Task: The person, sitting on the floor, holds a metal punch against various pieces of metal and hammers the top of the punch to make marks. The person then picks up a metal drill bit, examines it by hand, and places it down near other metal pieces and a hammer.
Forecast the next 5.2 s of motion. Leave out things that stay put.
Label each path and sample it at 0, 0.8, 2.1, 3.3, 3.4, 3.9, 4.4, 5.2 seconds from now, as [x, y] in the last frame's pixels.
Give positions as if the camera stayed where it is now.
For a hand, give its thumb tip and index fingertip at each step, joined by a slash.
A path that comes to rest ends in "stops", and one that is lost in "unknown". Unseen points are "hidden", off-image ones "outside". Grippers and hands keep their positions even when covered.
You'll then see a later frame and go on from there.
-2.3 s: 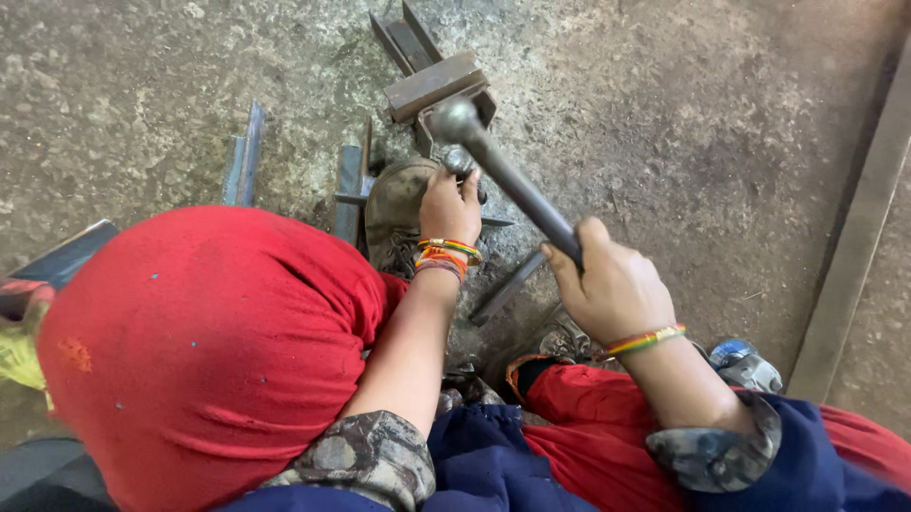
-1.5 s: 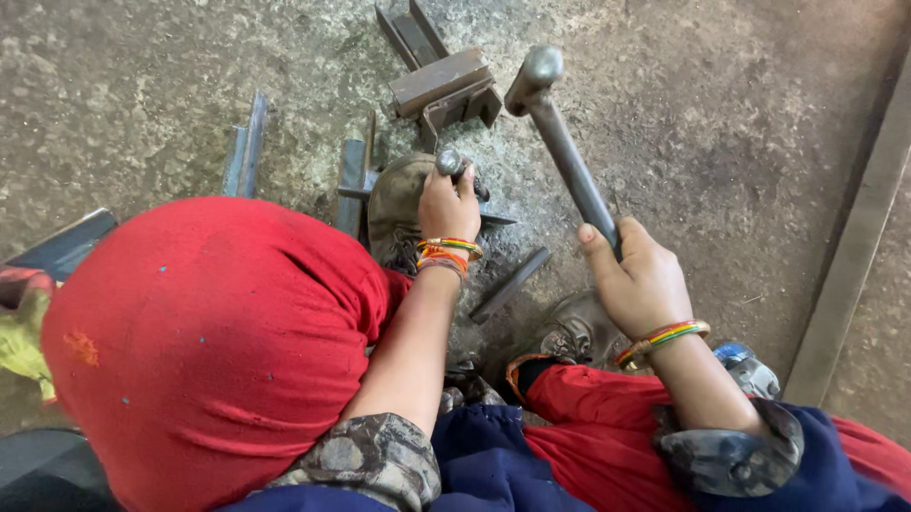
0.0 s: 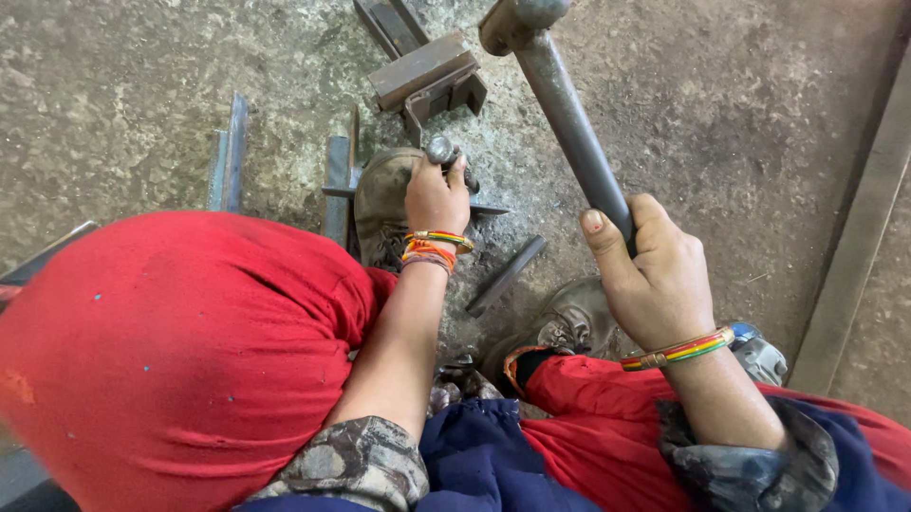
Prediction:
steel hammer: [567, 117] [560, 126] [561, 131] [558, 135] [568, 127] [555, 126] [582, 129] [570, 133]
large metal drill bit: [446, 155] [453, 154] [461, 149] [464, 152] [466, 152] [459, 153] stops

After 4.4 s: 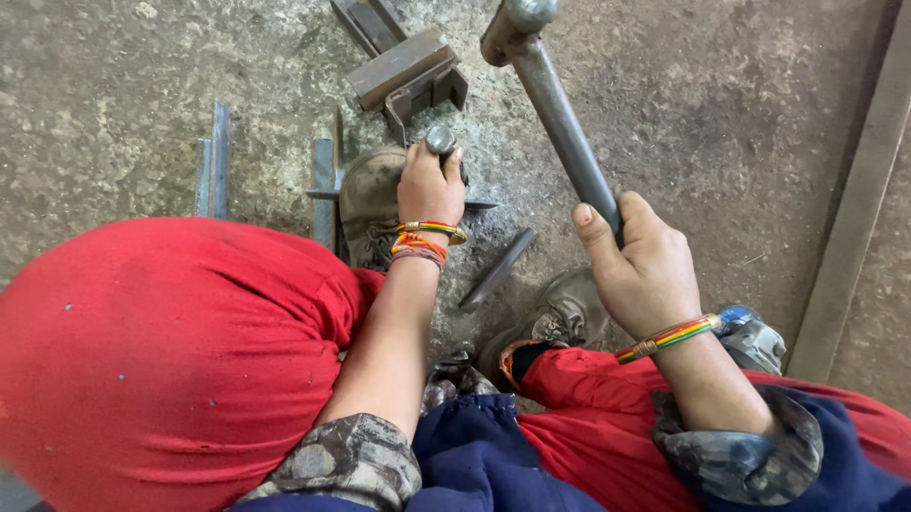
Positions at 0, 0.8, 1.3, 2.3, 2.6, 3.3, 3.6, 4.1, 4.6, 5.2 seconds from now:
steel hammer: [559, 121] [550, 125] [525, 143] [563, 118] [545, 133] [505, 299] [510, 231] stops
large metal drill bit: [444, 145] [443, 148] [450, 146] [437, 153] [444, 157] [462, 210] [566, 303] [548, 280] [500, 239] [497, 235]
blue-grey angle iron piece: [473, 205] [473, 205] [473, 205] [473, 205] [473, 205] [473, 205] [473, 205] [473, 205] [393, 172] [389, 195]
left hand: [456, 150]/[444, 147] [457, 151]/[445, 149] [460, 157]/[446, 151] [452, 153]/[438, 150] [458, 160]/[440, 157] [479, 203]/[462, 191] [558, 334]/[577, 282] [431, 218]/[419, 228] [430, 182]/[427, 203] [407, 218]/[397, 224]
right hand: [579, 212]/[606, 230] [572, 215]/[599, 234] [546, 234]/[579, 242] [579, 213]/[599, 240] [561, 210]/[580, 232] [510, 211]/[494, 238] [552, 214]/[535, 221] [551, 278]/[544, 289] [500, 258]/[497, 251] [497, 264]/[502, 245]

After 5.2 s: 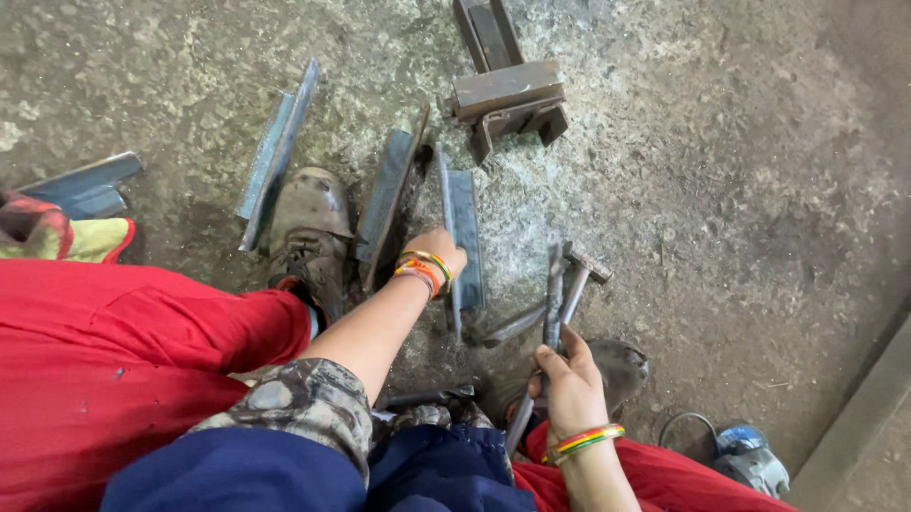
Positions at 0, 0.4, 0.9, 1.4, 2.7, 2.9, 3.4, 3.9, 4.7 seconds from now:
large metal drill bit: [552, 313] [509, 271] [496, 232] [488, 257] [497, 242] [496, 244] [473, 260] [476, 221] [481, 204]
blue-grey angle iron piece: [461, 239] [475, 246] [473, 234] [477, 224] [477, 239] [478, 242] [462, 236] [452, 219] [454, 216]
left hand: [459, 248]/[445, 249] [473, 308]/[449, 284] [474, 318]/[460, 290] [476, 316]/[463, 293] [470, 320]/[458, 300] [470, 324]/[458, 303] [439, 316]/[426, 296] [461, 331]/[448, 297] [453, 343]/[452, 314]
right hand: [543, 347]/[552, 323] [510, 323]/[526, 288] [500, 262]/[507, 246] [493, 283]/[503, 263] [494, 273]/[506, 258] [493, 272]/[506, 260] [478, 294]/[485, 278] [470, 253]/[479, 238] [475, 237]/[484, 225]

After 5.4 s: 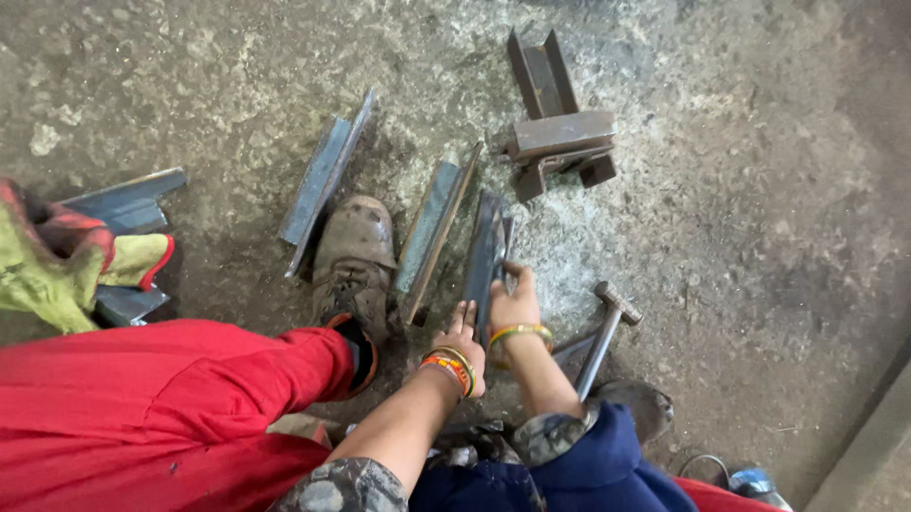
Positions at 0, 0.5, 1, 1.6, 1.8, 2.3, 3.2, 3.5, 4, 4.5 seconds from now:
large metal drill bit: [500, 253] [486, 284] [495, 240] [491, 266] [501, 241] [494, 278] [504, 247] [502, 250] [497, 249] [494, 278]
left hand: [474, 391]/[476, 343] [473, 389]/[482, 330] [478, 368]/[488, 325] [476, 376]/[482, 317] [476, 380]/[478, 322] [481, 392]/[482, 331] [487, 393]/[485, 332] [488, 382]/[485, 322] [488, 392]/[485, 324] [486, 383]/[487, 322]
right hand: [497, 292]/[505, 276] [487, 305]/[496, 289] [491, 281]/[500, 267] [493, 292]/[502, 277] [501, 267]/[511, 255] [499, 298]/[508, 286] [504, 283]/[514, 271] [501, 284]/[510, 271] [498, 289]/[507, 274] [499, 294]/[510, 278]

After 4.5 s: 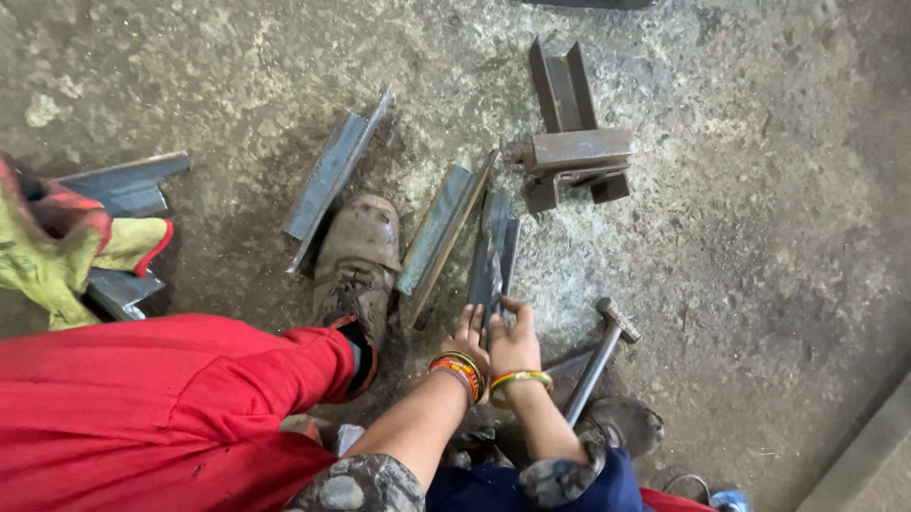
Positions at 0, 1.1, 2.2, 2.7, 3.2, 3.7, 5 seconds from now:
large metal drill bit: [497, 282] [495, 283] [537, 308] [584, 353] [546, 337] [518, 313] [527, 276]
blue-grey angle iron piece: [490, 256] [489, 253] [509, 257] [521, 261] [523, 281] [511, 280] [499, 279]
left hand: [481, 386]/[485, 325] [479, 383]/[487, 322] [504, 368]/[509, 306] [534, 366]/[537, 310] [530, 339]/[503, 325] [488, 339]/[469, 329] [479, 340]/[465, 333]
right hand: [501, 298]/[513, 283] [497, 311]/[509, 295] [542, 351]/[551, 333] [584, 408]/[594, 382] [547, 377]/[564, 361] [511, 353]/[524, 338] [521, 324]/[537, 293]

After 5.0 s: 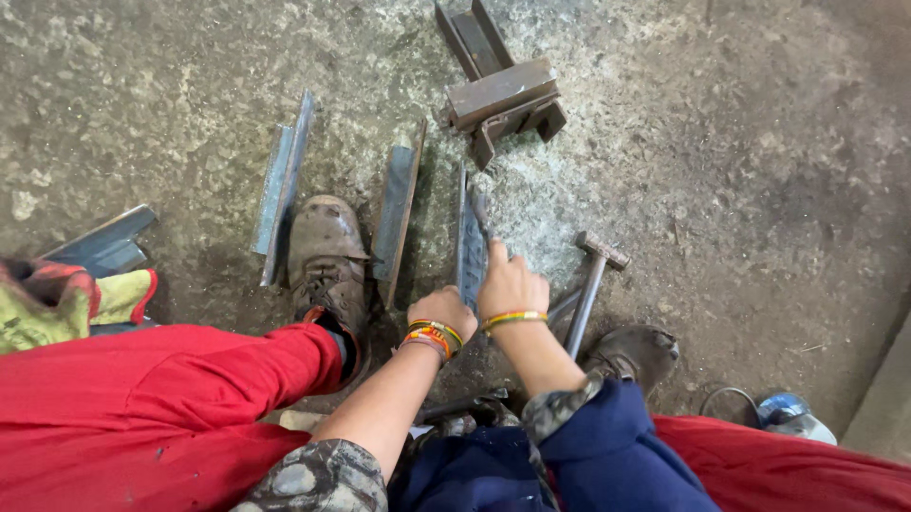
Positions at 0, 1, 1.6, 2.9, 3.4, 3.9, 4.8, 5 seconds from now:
large metal drill bit: [484, 230] [527, 311] [567, 373] [530, 299] [525, 307] stops
blue-grey angle iron piece: [470, 245] [477, 247] [473, 249] [449, 245] stops
left hand: [467, 306]/[454, 305] [479, 256]/[453, 263] [471, 240]/[457, 243] [438, 254]/[411, 225] [435, 260]/[413, 226] stops
right hand: [492, 276]/[500, 244] [551, 350]/[554, 328] [590, 420]/[604, 394] [529, 326]/[531, 319] [521, 333]/[525, 330] stops

